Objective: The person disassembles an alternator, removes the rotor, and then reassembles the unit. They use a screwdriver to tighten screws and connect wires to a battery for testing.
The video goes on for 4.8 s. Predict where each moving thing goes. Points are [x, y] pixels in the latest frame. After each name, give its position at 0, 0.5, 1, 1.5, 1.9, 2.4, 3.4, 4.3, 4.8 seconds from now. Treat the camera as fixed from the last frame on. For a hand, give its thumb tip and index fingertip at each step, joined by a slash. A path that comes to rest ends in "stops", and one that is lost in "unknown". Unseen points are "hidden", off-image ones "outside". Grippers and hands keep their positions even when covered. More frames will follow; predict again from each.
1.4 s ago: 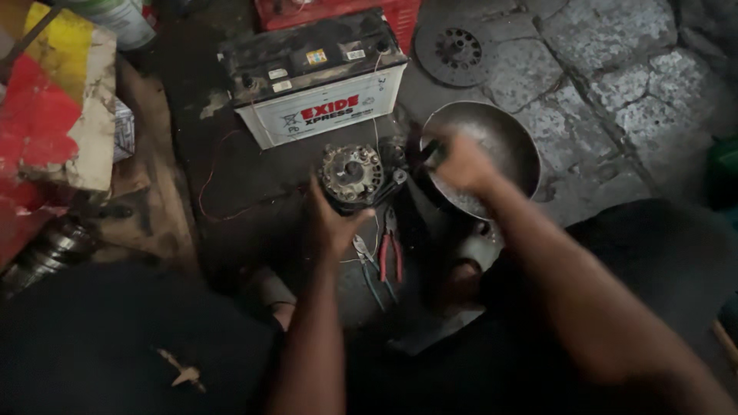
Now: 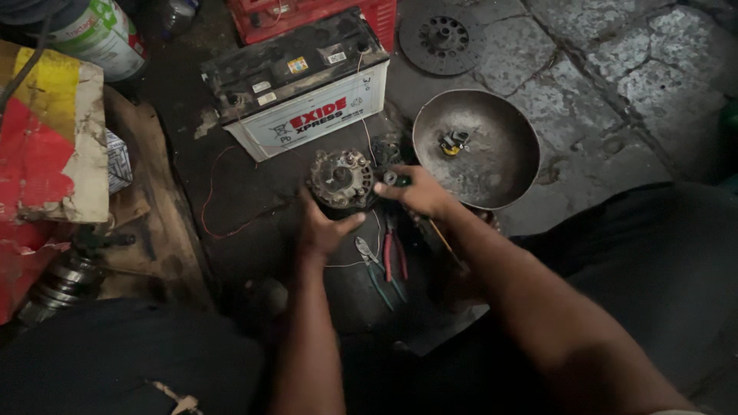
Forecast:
green-handled screwdriver: [398, 181] hidden hidden hidden hidden hidden hidden [489, 170] [478, 182]
long thin bolt: hidden hidden hidden hidden hidden hidden hidden [493, 121] [447, 169]
left hand: [369, 208]/[315, 158] [360, 220]/[320, 144] [350, 233]/[344, 153] [348, 236]/[347, 155] [344, 235]/[347, 155] [352, 236]/[345, 156] [347, 229]/[328, 155] [338, 225]/[319, 174] [342, 242]/[324, 186]
right hand: [376, 188]/[386, 169] [380, 170]/[382, 172] [376, 170]/[374, 170] [379, 175]/[374, 171] [378, 173]/[374, 171] [375, 169]/[371, 170] [386, 212]/[388, 202] [492, 125]/[499, 122] [469, 156]/[473, 149]

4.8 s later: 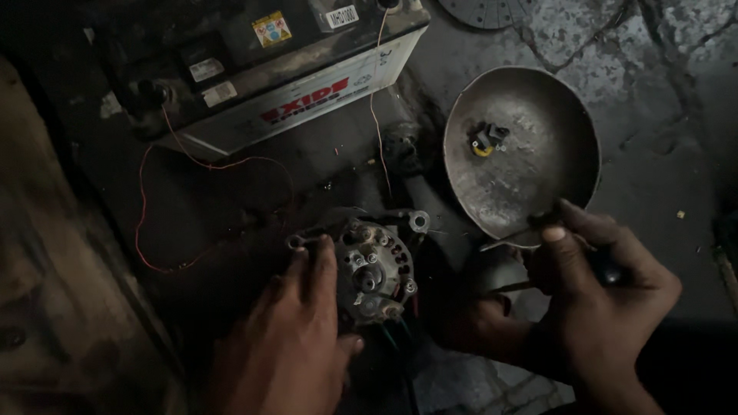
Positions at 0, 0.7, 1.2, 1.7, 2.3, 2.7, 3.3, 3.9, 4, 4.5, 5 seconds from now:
metal alternator: [369, 271] [366, 273] [367, 279] [373, 288] [373, 294] [388, 323] [388, 323] [388, 323] [388, 323] [388, 323] hidden
green-handled screwdriver: [565, 278] hidden hidden hidden [578, 299] [484, 275] [466, 266] [463, 269] [460, 279] [468, 288] [455, 319]
long thin bolt: [513, 239] [453, 282] [421, 287] hidden hidden hidden hidden hidden hidden hidden hidden
left hand: [359, 349]/[324, 243] [363, 343]/[331, 241] [359, 344]/[333, 240] [361, 346]/[340, 238] [415, 308]/[416, 256] [437, 284]/[453, 258] [424, 268]/[439, 241] [422, 265]/[434, 240] [423, 266]/[431, 242] [454, 307]/[445, 266] [423, 281]/[427, 217]
right hand: [554, 232]/[558, 216] [462, 301]/[471, 295] [445, 306]/[439, 295] [428, 301]/[432, 291] [549, 314]/[579, 190] [531, 361]/[551, 298] [492, 332]/[501, 274] [494, 340]/[490, 287] [496, 349]/[484, 304] [421, 325]/[517, 297] [557, 406]/[499, 360]

